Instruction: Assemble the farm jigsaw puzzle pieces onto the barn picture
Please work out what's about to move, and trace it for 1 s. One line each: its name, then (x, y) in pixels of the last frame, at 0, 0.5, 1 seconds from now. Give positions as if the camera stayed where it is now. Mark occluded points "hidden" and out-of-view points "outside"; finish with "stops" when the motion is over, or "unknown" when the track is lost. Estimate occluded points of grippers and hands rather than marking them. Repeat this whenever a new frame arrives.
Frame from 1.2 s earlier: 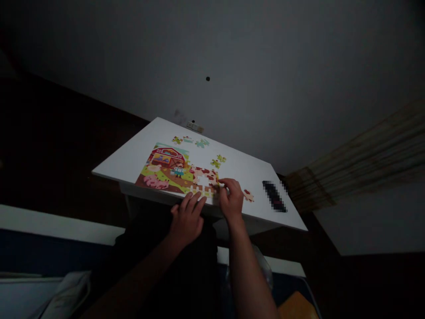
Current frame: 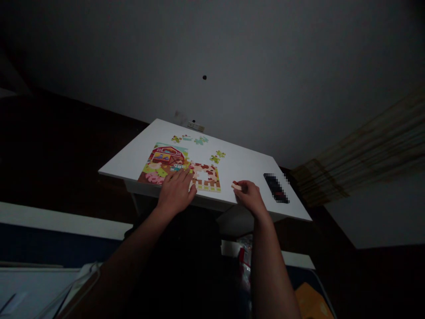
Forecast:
brown and cream jigsaw piece: (236, 184) (225, 175) (201, 173)

